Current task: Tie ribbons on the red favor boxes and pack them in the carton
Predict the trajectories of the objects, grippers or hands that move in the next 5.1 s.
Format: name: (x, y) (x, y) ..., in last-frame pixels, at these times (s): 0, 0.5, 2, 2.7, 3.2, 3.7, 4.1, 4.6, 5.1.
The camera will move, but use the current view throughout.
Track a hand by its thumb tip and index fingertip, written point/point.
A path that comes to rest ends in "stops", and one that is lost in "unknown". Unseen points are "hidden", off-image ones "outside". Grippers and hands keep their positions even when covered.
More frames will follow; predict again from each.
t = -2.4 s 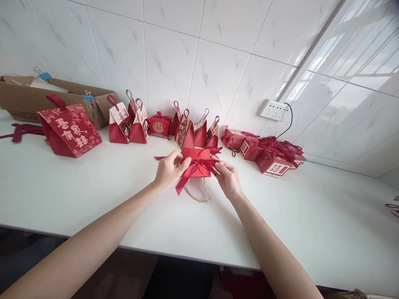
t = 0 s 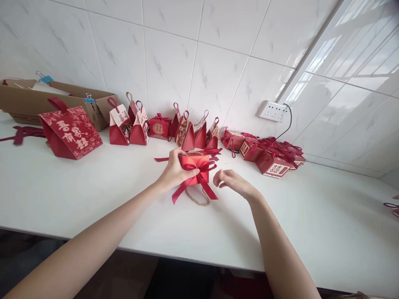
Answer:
left hand: (198, 171)/(185, 155) (197, 168)/(192, 157) (193, 160)/(186, 166) (190, 158)/(185, 164) (192, 160)/(187, 162) (198, 170)/(190, 149) (200, 172)/(189, 152) (197, 165)/(185, 152) (197, 164)/(184, 153)
right hand: (214, 174)/(215, 188) (211, 165)/(211, 173) (214, 164)/(216, 171) (215, 162)/(216, 170) (216, 163)/(217, 169) (216, 162)/(216, 169) (213, 162)/(215, 170) (211, 172)/(212, 180) (201, 188)/(205, 194)

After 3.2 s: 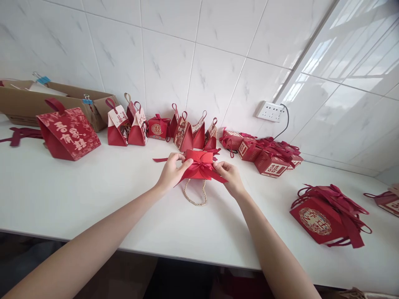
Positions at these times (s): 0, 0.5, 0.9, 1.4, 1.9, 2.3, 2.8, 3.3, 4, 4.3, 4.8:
left hand: (191, 160)/(185, 162) (197, 170)/(189, 150) (199, 172)/(188, 152) (196, 166)/(184, 153) (195, 164)/(183, 153) (195, 164)/(183, 153) (194, 164)/(183, 152) (192, 170)/(192, 163) (189, 164)/(185, 168) (192, 172)/(189, 171) (190, 162)/(188, 169)
right hand: (214, 163)/(215, 170) (214, 162)/(214, 169) (212, 162)/(214, 170) (209, 172)/(211, 180) (200, 188)/(204, 194) (201, 184)/(207, 191) (209, 165)/(208, 170) (211, 164)/(211, 170) (210, 165)/(210, 170) (209, 166)/(209, 170) (207, 168)/(209, 171)

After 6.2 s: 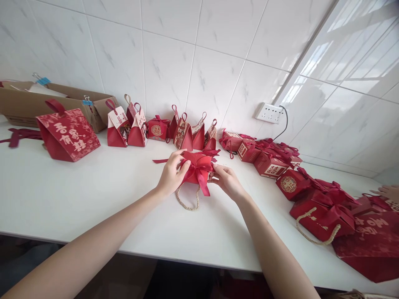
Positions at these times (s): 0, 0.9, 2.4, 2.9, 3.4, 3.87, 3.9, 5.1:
left hand: (189, 161)/(187, 165) (186, 160)/(184, 164) (198, 172)/(189, 153) (197, 171)/(189, 152) (198, 172)/(188, 154) (191, 162)/(182, 165) stops
right hand: (214, 163)/(211, 174) (211, 166)/(211, 176) (205, 171)/(214, 178) (203, 176)/(214, 176) (217, 159)/(217, 171) (211, 173)/(206, 173) stops

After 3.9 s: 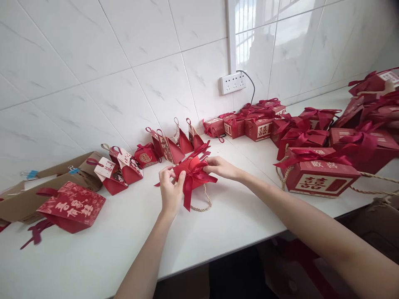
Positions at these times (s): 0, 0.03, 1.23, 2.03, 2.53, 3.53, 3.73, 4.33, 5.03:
red favor box with gold rope handle: (192, 174) (192, 174) (191, 175) (200, 171) (200, 175) (204, 184) (202, 184) (205, 185) (195, 178)
red satin ribbon: (193, 175) (193, 175) (192, 176) (204, 180) (202, 174) (201, 171) (200, 167) (202, 173) (196, 165)
left hand: (183, 172)/(176, 179) (183, 172)/(176, 180) (182, 171)/(179, 178) (200, 182)/(194, 177) (194, 177)/(185, 171) (172, 186)/(162, 192) (156, 188)/(147, 194) (194, 179)/(193, 170) (174, 170)/(175, 168)
right hand: (204, 171)/(201, 173) (204, 171)/(201, 173) (204, 173)/(207, 172) (203, 156)/(200, 165) (205, 156)/(200, 154) (226, 151)/(243, 156) (245, 143)/(261, 149) (214, 168)/(218, 169) (207, 178)/(216, 179)

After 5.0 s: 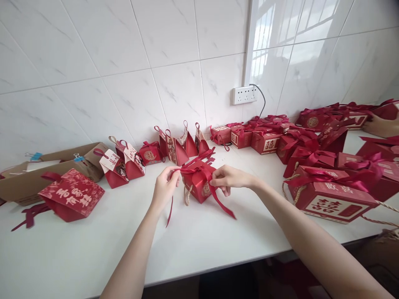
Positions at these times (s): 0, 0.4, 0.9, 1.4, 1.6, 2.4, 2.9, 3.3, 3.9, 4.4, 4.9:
red favor box with gold rope handle: (200, 182) (204, 183) (203, 184) (202, 181) (204, 182) (209, 184) (207, 196) (208, 198) stops
red satin ribbon: (203, 169) (199, 168) (196, 167) (197, 154) (199, 154) (204, 176) (207, 178) (206, 184) (206, 183) stops
left hand: (179, 171)/(181, 170) (153, 170)/(157, 163) (163, 148)/(165, 156) (183, 123)/(183, 137) (184, 121)/(186, 135) (201, 171)/(204, 170) (203, 181)/(201, 179) (204, 184)/(203, 184) (206, 180)/(206, 184) stops
right hand: (212, 184)/(221, 186) (224, 158)/(225, 157) (232, 144)/(218, 140) (192, 119)/(198, 136) (195, 116)/(198, 134) (210, 171)/(214, 171) (209, 173)/(207, 177) (210, 180)/(211, 185) stops

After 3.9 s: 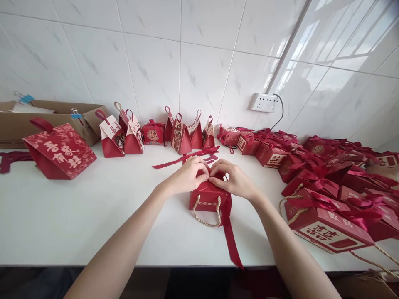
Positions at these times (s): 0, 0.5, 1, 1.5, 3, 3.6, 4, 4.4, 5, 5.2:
red satin ribbon: (209, 179) (210, 176) (210, 176) (210, 176) (211, 174) (211, 169) (211, 168) (209, 169) (206, 170) (204, 168)
left hand: (209, 176)/(208, 180) (209, 174)/(206, 180) (208, 174)/(206, 178) (210, 177)/(208, 179) (211, 176)/(204, 178) (204, 164)/(203, 167) (206, 163)/(206, 162) (207, 163)/(205, 165) (205, 165)/(199, 170) (198, 159)/(194, 171)
right hand: (212, 178)/(212, 181) (214, 178)/(213, 180) (213, 176)/(213, 179) (215, 174)/(214, 178) (215, 170)/(213, 176) (217, 171)/(218, 177) (217, 171)/(215, 173) (213, 174)/(213, 175) (209, 179)/(212, 184) (209, 180)/(212, 184)

